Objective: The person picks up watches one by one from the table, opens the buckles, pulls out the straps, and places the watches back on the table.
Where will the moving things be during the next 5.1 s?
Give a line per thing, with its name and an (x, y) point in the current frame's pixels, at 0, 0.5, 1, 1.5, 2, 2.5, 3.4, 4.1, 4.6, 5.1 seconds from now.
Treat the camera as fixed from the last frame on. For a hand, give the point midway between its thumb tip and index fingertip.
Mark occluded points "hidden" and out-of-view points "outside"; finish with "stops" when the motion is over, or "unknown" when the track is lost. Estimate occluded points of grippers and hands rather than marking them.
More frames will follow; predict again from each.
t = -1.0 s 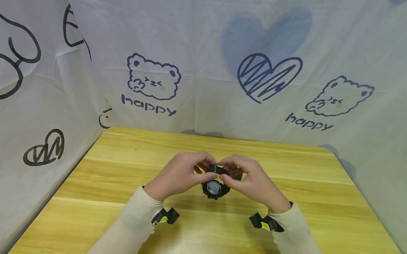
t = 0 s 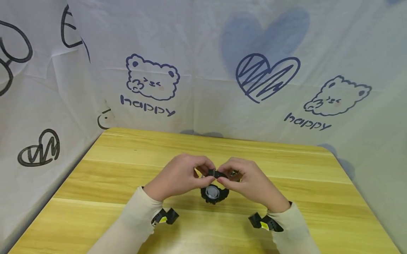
black digital sports watch: (214, 189) (214, 190) (213, 188) (207, 188) (208, 183) (209, 185) (184, 185) (175, 164) (187, 150) (187, 150)
left hand: (213, 173) (212, 173) (213, 169) (210, 162) (209, 164) (210, 163) (184, 155) (179, 156) (186, 138) (195, 150)
right hand: (215, 175) (215, 175) (217, 170) (221, 166) (220, 165) (221, 162) (195, 151) (191, 154) (218, 148) (235, 159)

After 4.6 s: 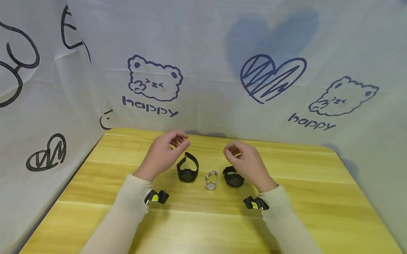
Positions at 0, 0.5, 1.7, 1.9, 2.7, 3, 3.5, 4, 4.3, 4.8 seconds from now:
white-strap watch: (211, 181) (211, 181) (213, 181) (213, 180) (215, 180) (223, 164) (232, 164) (228, 172) stops
left hand: (190, 141) (199, 152) (208, 182) (208, 181) (210, 178) (215, 167) (222, 170) (224, 163) (222, 169) (222, 170)
right hand: (222, 150) (239, 161) (223, 182) (223, 182) (225, 181) (228, 173) (233, 155) (227, 166) (225, 168) (225, 172)

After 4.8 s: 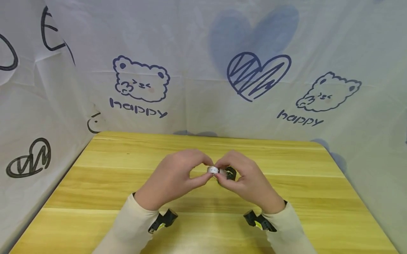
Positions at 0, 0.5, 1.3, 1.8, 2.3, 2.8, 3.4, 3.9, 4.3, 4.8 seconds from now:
left hand: (210, 168) (210, 167) (205, 166) (206, 167) (207, 166) (206, 167) (206, 168) (206, 166) (203, 165) (206, 164)

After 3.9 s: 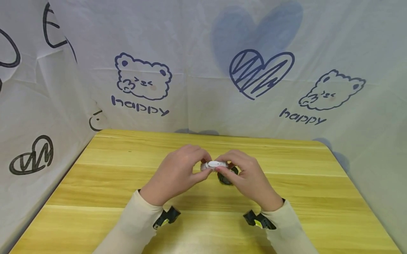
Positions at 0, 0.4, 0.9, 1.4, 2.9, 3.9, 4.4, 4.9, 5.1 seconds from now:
left hand: (208, 164) (205, 163) (208, 163) (214, 166) (214, 166) stops

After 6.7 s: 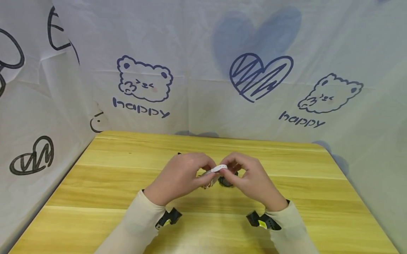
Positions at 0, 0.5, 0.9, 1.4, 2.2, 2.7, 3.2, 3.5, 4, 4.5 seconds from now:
right hand: (218, 166) (221, 161) (219, 165) (221, 161) (218, 164) (212, 173) (217, 165) stops

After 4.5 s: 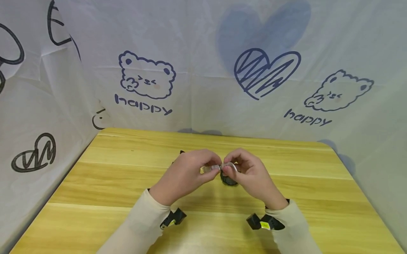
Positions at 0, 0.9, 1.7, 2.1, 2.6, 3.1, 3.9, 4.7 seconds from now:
white-strap watch: (221, 167) (225, 166) (218, 179) (221, 181) (221, 179) (218, 170) (220, 166) (221, 170)
left hand: (219, 165) (221, 167) (216, 171) (220, 169) (225, 171) (222, 165) (224, 163) (222, 161)

